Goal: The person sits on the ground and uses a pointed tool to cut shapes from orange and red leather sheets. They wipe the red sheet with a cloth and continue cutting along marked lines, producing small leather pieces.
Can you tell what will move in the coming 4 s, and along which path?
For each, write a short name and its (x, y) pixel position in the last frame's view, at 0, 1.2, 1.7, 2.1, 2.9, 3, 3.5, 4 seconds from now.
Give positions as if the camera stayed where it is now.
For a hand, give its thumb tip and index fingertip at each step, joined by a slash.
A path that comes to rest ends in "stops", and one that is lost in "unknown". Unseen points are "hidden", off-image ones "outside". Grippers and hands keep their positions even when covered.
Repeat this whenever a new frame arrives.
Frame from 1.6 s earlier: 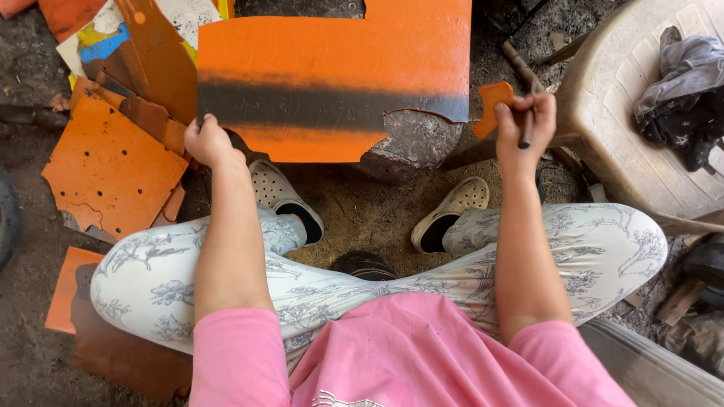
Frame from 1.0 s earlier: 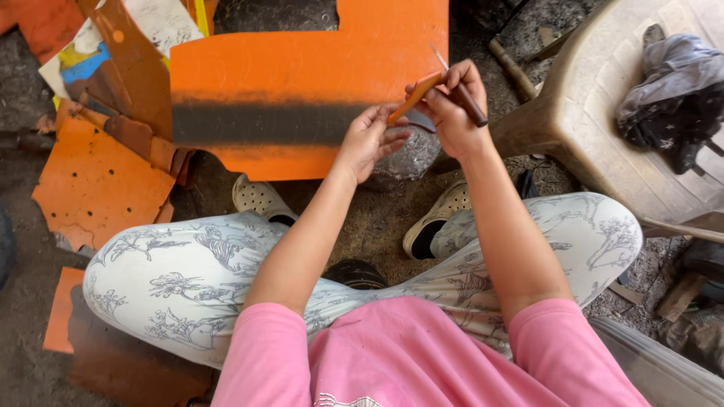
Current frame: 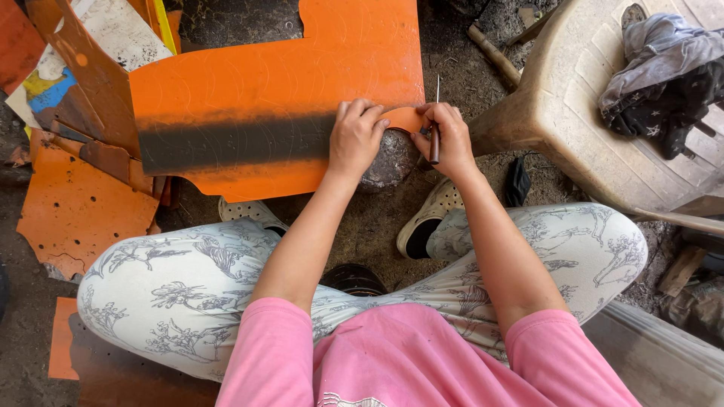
large orange sheet with black stripe: (279, 109) (280, 110) (279, 109) (280, 111) (279, 116) (240, 131) outside outside
small curved orange template: (402, 116) (402, 117) (402, 117) (394, 126) (296, 139) (239, 147) outside (124, 176)
pointed awl with brown handle: (434, 136) (442, 135) (450, 132) (421, 151) (338, 154) (296, 171) outside (150, 168)
left hand: (386, 122)/(381, 109) (381, 127)/(375, 110) (381, 128)/(374, 112) (379, 139)/(372, 128) (219, 186)/(225, 179) (187, 208)/(195, 200) outside outside/(129, 405)
right hand: (414, 135)/(430, 124) (415, 139)/(437, 125) (427, 124)/(442, 119) (404, 154)/(415, 136) (303, 150)/(315, 142) (254, 165)/(268, 157) outside (143, 186)/(125, 172)

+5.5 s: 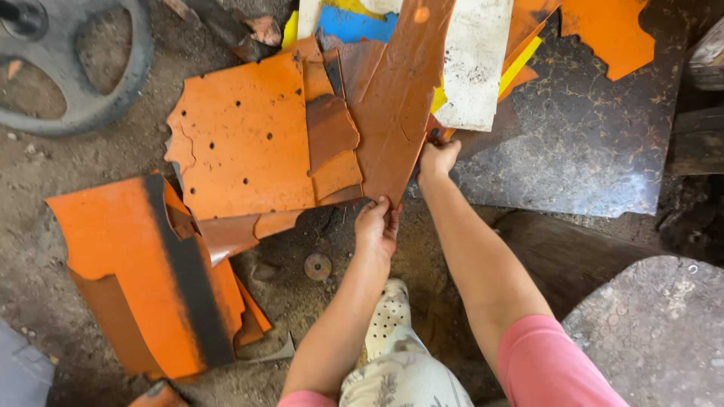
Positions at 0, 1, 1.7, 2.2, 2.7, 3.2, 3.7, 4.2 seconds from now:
small curved orange template: hidden outside outside outside outside outside outside (506, 397)
square red sheet: hidden outside outside outside outside outside outside (581, 360)
long brown sheet with orange dot: (403, 96) (397, 119) stops
left hand: (384, 185)/(386, 187) (650, 341)/(641, 270) (517, 386)/(509, 349) outside outside outside outside outside/(514, 405)
right hand: (424, 129)/(446, 122) outside outside outside outside outside outside outside

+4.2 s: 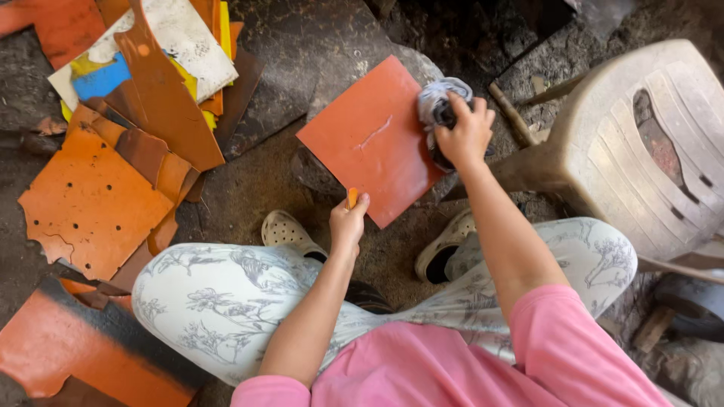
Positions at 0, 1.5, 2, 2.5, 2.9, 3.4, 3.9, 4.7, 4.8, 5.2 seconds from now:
small curved orange template: (352, 198) (368, 197) (361, 197) (357, 208) (355, 207) (325, 155) (387, 220) (396, 230) (394, 227) (386, 218)
square red sheet: (376, 140) (385, 142) (397, 143) (391, 155) (407, 153) (384, 128) (387, 123) (392, 132) (392, 130) (412, 144)
crumpled grey and black cloth: (443, 115) (440, 130) (336, 103) (353, 67) (348, 112) (458, 102) (341, 147) (316, 91) (317, 64) (443, 84)
left hand: (365, 196)/(366, 200) (378, 193)/(375, 210) (372, 193)/(371, 208) (366, 198)/(359, 221) (365, 199)/(363, 213) (322, 157)/(317, 155) (372, 204)/(377, 190) (377, 216)/(378, 194) (376, 212)/(378, 191) (371, 204)/(377, 189)
right hand: (434, 133)/(441, 99) (434, 139)/(446, 103) (355, 118)/(330, 90) (363, 95)/(352, 58) (360, 130)/(353, 97) (459, 122)/(467, 82) (359, 158)/(332, 131) (328, 108)/(304, 74) (329, 82)/(309, 42) (436, 101)/(450, 59)

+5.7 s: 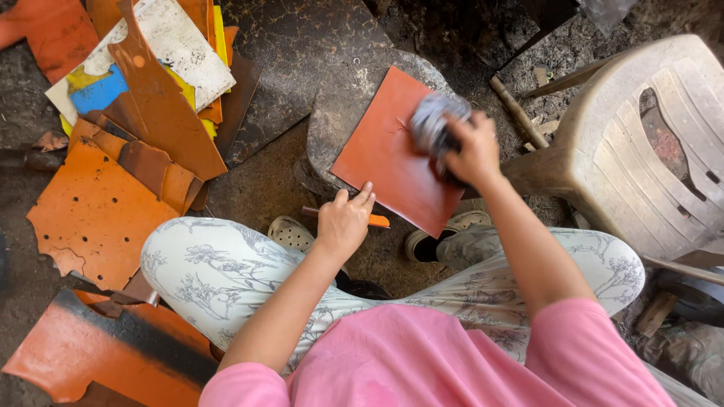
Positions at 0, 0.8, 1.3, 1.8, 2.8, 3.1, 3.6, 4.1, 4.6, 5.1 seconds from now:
small curved orange template: (378, 220) (363, 176) (342, 209) (347, 206) (323, 196) (322, 195) (311, 190) (293, 208) (287, 197) (275, 185)
pointed awl with brown handle: (312, 211) (295, 180) hidden hidden hidden hidden hidden (289, 214) (281, 204) (273, 192)
square red sheet: (402, 151) (392, 163) (386, 151) (380, 142) (374, 151) (382, 160) (386, 157) (379, 155) stops
crumpled grey and black cloth: (439, 130) (471, 143) (364, 187) (342, 85) (407, 111) (413, 108) (335, 141) (437, 105) (320, 174) (417, 118)
left hand: (361, 207)/(372, 194) (341, 168)/(348, 157) (366, 214)/(365, 211) (361, 204)/(359, 203) (336, 190)/(327, 199) (333, 189)/(326, 199) (326, 181)/(321, 190) (313, 202)/(314, 201) (308, 191)/(307, 185) (289, 176)/(287, 176)
right hand: (438, 150)/(440, 112) (458, 146)/(491, 113) (377, 211)/(361, 176) (343, 97)/(328, 56) (396, 137)/(402, 98) (412, 139)/(417, 98) (346, 171)/(332, 135) (433, 116)/(445, 74) (327, 186)/(322, 145) (402, 136)/(441, 96)

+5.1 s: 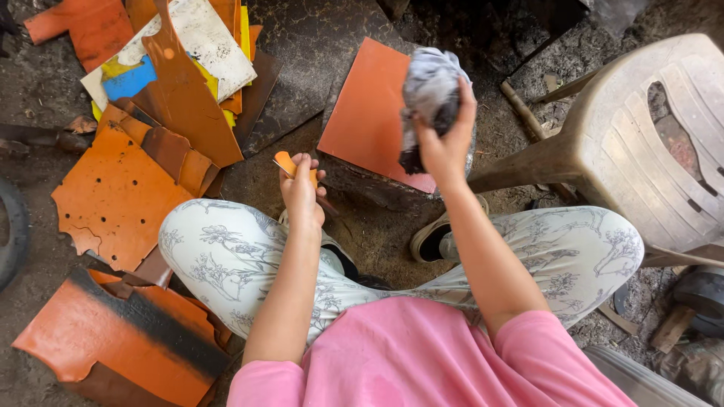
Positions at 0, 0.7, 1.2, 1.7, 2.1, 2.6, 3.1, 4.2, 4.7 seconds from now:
small curved orange template: (290, 166) (378, 142) (427, 108) (424, 113) (428, 116) (431, 117) (431, 114) (469, 96) (472, 119)
pointed awl with brown handle: (287, 173) (370, 154) (422, 103) (420, 114) (422, 116) (424, 120) (423, 115) hidden (472, 116)
square red sheet: (387, 115) (387, 115) (401, 107) (403, 96) (403, 101) (403, 104) (409, 96) (408, 99) (406, 106)
crumpled grey and black cloth: (430, 104) (391, 121) (385, 120) (370, 140) (375, 69) (365, 57) (327, 130) (321, 91) (379, 143)
left hand: (304, 157)/(302, 158) (389, 145)/(396, 149) (425, 154)/(418, 116) (387, 164)/(382, 143) (394, 89)/(389, 71) (386, 70)/(380, 52) (345, 144)/(339, 127) (342, 106)/(335, 87) (384, 171)/(390, 158)
right hand: (415, 118)/(454, 81) (383, 188)/(386, 136) (433, 111)/(440, 98) (428, 122)/(435, 115) (433, 124)/(439, 112) (435, 126)/(440, 116) (433, 123)/(441, 112) (453, 109)/(476, 96) (456, 128)/(478, 122)

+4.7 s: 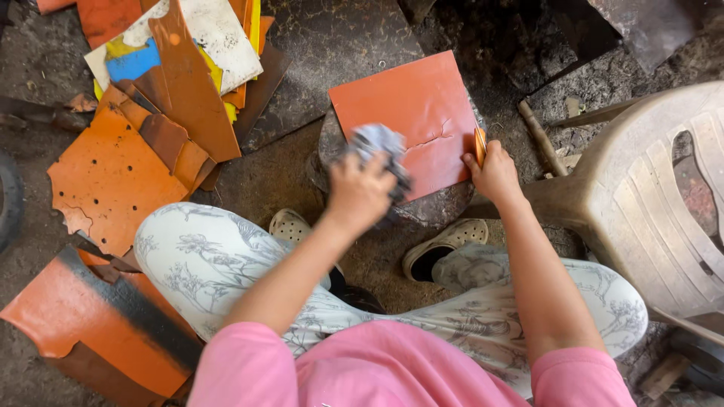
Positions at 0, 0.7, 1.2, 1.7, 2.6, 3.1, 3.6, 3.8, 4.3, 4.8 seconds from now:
small curved orange template: (480, 145) (474, 151) (477, 154) (476, 153) (475, 149) (474, 150) (473, 151) (469, 153) (474, 152) (456, 130)
square red sheet: (407, 129) (412, 130) (409, 133) (402, 131) (410, 126) (410, 126) (407, 116) (409, 122) (416, 112) (419, 112)
crumpled grey and black cloth: (377, 162) (346, 99) (389, 86) (434, 78) (337, 96) (338, 110) (398, 150) (341, 81) (405, 131) (294, 174)
left hand: (379, 191)/(386, 178) (361, 112)/(360, 96) (401, 101)/(407, 88) (447, 88)/(449, 77) (358, 111)/(354, 96) (352, 126)/(352, 108) (405, 179)/(412, 163) (362, 92)/(362, 75) (419, 157)/(422, 137) (298, 165)/(289, 148)
right hand: (462, 152)/(486, 148) (459, 160)/(482, 157) (460, 162)/(483, 163) (456, 162)/(480, 164) (459, 159)/(482, 161) (458, 159)/(481, 160) (456, 159)/(480, 162) (455, 160)/(478, 164) (456, 159)/(479, 163) (442, 146)/(469, 142)

